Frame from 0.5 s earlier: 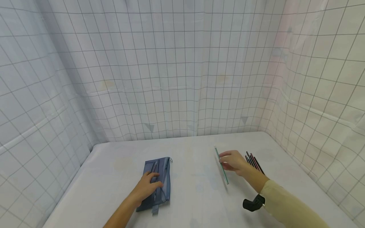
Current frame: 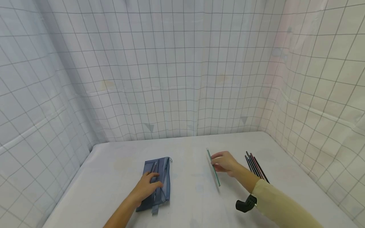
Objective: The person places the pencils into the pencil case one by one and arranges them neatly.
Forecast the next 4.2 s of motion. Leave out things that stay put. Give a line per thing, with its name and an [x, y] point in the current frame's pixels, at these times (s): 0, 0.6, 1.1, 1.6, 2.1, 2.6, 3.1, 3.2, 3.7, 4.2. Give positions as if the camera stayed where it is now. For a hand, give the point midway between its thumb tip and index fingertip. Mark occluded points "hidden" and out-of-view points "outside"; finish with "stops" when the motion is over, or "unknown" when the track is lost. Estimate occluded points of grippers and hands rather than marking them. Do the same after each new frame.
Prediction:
green and white pencil pair: [213, 169] [205, 170] [196, 172] [185, 174] [178, 177] [172, 179] [164, 180] [163, 180] [156, 178] [153, 176]
right hand: [205, 160] [196, 163] [187, 164] [177, 167] [169, 170] [164, 171] [160, 169] [160, 169] [158, 170] [170, 165]

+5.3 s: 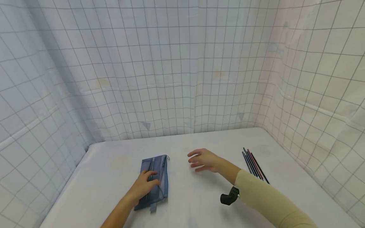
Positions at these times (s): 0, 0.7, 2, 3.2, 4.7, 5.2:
right hand: [184, 159] [196, 156] [222, 157] [242, 161] [239, 156] [233, 157]

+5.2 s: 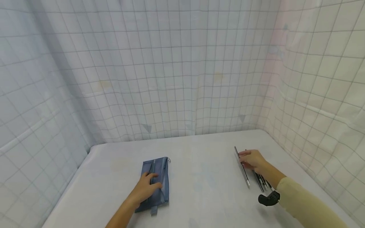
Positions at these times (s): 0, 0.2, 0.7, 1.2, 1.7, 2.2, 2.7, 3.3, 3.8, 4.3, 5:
black and white pencil pair: [242, 167] [239, 167] [230, 167] [222, 168] [211, 170] [202, 171] [192, 173] [180, 177] [172, 179] [166, 179] [154, 176]
right hand: [233, 157] [230, 157] [221, 158] [213, 159] [202, 161] [194, 161] [183, 164] [172, 168] [162, 168] [158, 167] [162, 164]

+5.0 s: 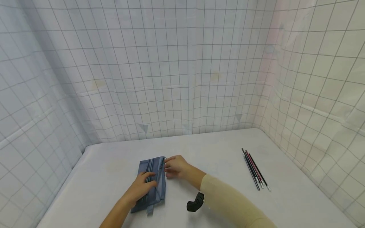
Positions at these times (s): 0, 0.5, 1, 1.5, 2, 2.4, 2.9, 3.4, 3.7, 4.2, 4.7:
right hand: [158, 164] [166, 163] [173, 161] [184, 161] [197, 159] [205, 159] [212, 157] [222, 156] [227, 156] [237, 157] [240, 160]

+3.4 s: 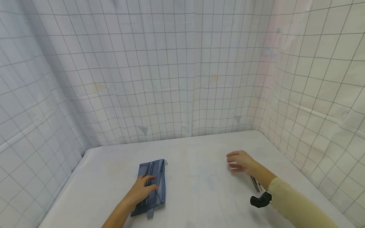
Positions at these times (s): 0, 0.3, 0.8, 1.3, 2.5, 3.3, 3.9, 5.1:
dark blue and white pencil pair: hidden hidden hidden hidden [248, 170] [237, 167] [225, 169] [205, 175]
right hand: [221, 158] [226, 158] [236, 158] [239, 162] [237, 160] [227, 157] [214, 158] [193, 165]

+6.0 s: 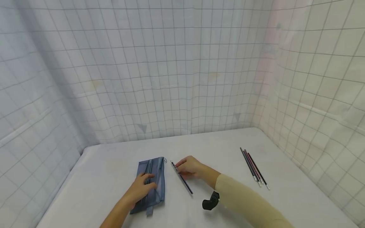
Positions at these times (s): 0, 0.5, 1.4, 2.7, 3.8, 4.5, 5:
dark blue and white pencil pair: [182, 178] [170, 178] [159, 179] hidden hidden hidden hidden
right hand: [170, 169] [160, 169] [155, 167] [168, 164] [190, 159] [205, 156] [216, 156]

